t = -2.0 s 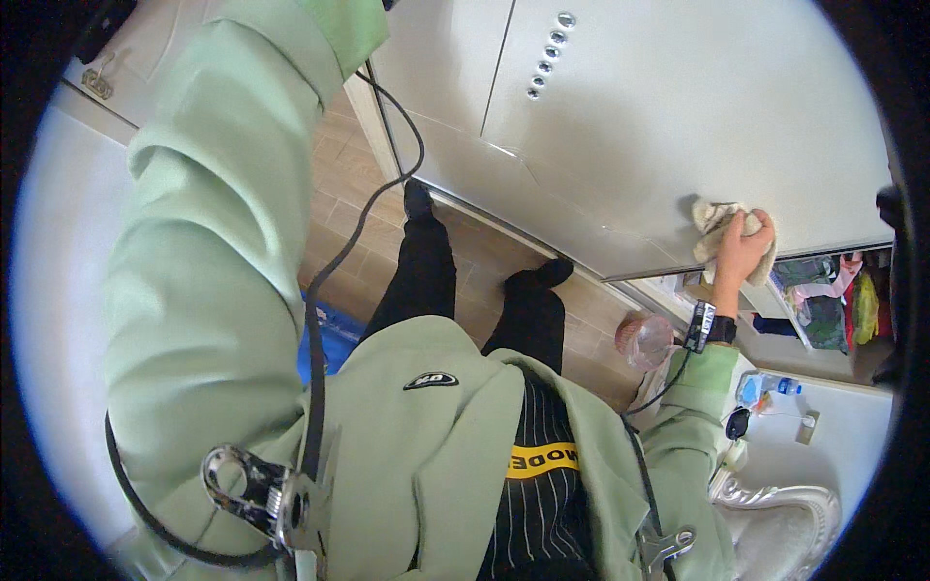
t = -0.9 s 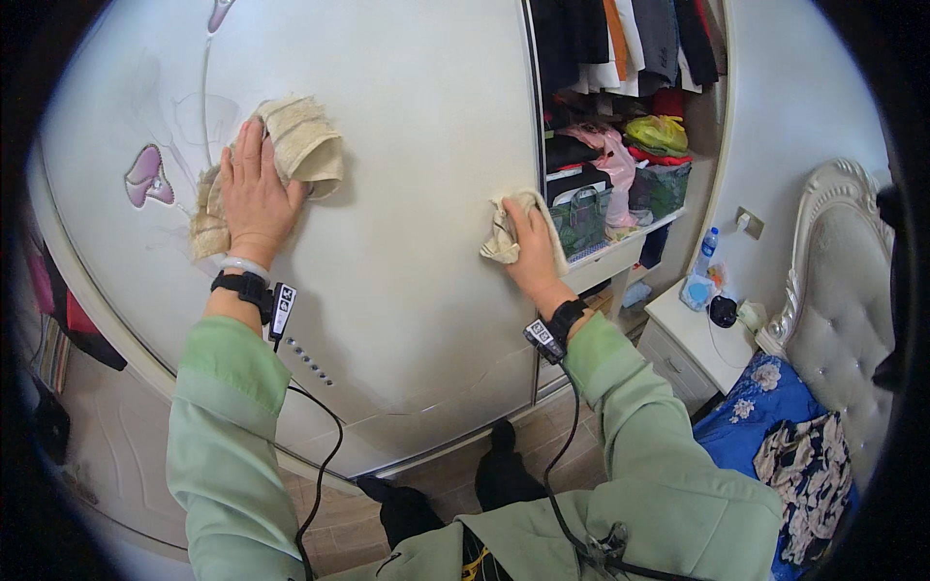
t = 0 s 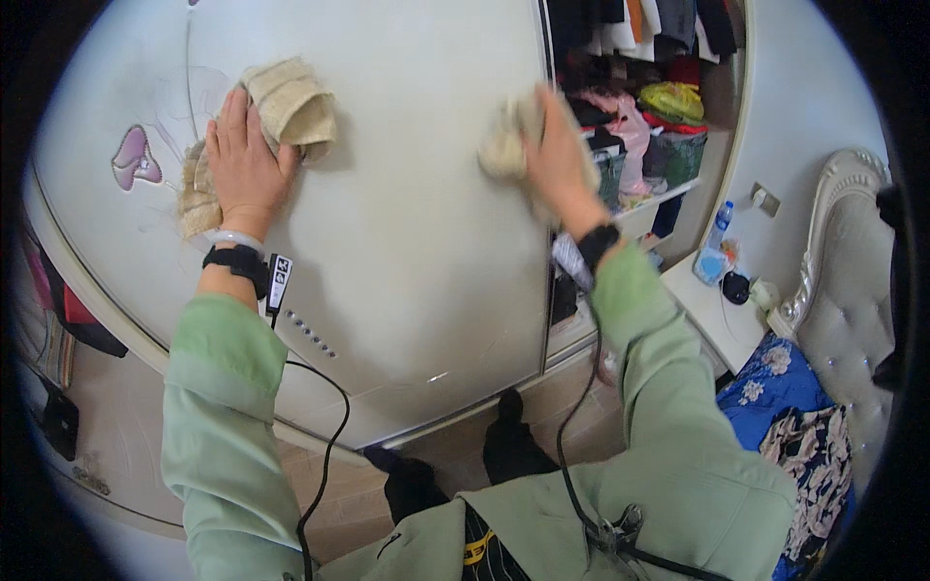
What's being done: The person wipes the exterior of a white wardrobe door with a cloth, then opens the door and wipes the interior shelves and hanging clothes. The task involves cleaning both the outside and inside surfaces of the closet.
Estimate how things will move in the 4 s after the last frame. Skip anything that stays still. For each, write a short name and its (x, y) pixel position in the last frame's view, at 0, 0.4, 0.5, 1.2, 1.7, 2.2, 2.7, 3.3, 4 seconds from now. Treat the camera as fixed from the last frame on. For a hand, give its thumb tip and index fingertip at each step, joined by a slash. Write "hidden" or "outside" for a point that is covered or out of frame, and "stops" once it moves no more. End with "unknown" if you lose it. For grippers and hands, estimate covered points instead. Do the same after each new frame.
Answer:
beige striped cloth: (273, 131) (278, 131) (279, 138) (308, 157) (324, 256) (198, 131) (105, 191) (164, 152) (240, 239)
beige cloth with dark stripe: (526, 145) (438, 184) (427, 250) (424, 85) (369, 54) (374, 56) (378, 55) (475, 33) (486, 135)
left hand: (283, 138)/(253, 101) (290, 143)/(264, 107) (296, 148)/(272, 109) (322, 164)/(308, 136) (308, 265)/(297, 248) (238, 130)/(222, 103) (130, 163)/(107, 179) (187, 154)/(164, 142) (255, 263)/(230, 238)
right hand: (524, 132)/(544, 89) (402, 209)/(378, 188) (411, 276)/(375, 264) (392, 115)/(365, 93) (343, 78)/(320, 42) (349, 76)/(330, 38) (353, 71)/(335, 33) (457, 40)/outside (468, 151)/(485, 107)

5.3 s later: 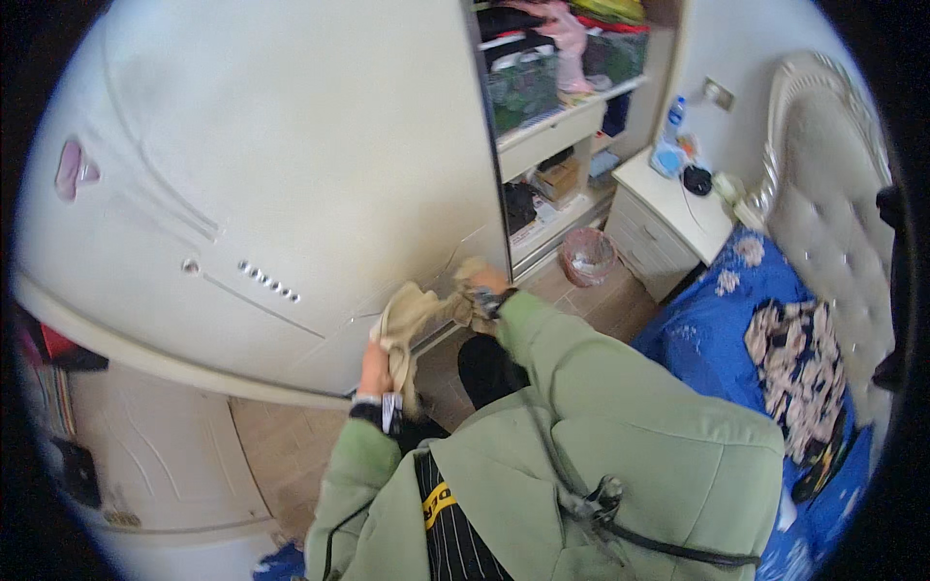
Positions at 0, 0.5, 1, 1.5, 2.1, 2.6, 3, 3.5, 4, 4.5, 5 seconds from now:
beige striped cloth: (404, 331) (363, 375) (344, 124) (372, 97) (390, 101) (402, 105) (410, 108) (476, 57) (544, 28) (548, 45) (544, 82)
beige cloth with dark stripe: (468, 290) (565, 306) (493, 186) (603, 131) (583, 173) (510, 192) (594, 167) (704, 18) hidden hidden outside
left hand: (387, 340)/(393, 332) (326, 343)/(339, 339) (294, 96)/(275, 81) (354, 32)/(334, 25) (382, 44)/(362, 43) (398, 54)/(378, 52) (411, 79)/(392, 75) (470, 31)/(444, 24) (550, 8)/outside (555, 46)/(533, 29) (541, 90)/(526, 77)
right hand: (470, 290)/(462, 281) (569, 310)/(570, 300) (481, 191)/(485, 185) (596, 121)/(596, 130) (578, 170)/(576, 177) (510, 170)/(504, 177) (607, 157)/(599, 164) (704, 11)/(704, 12) unknown

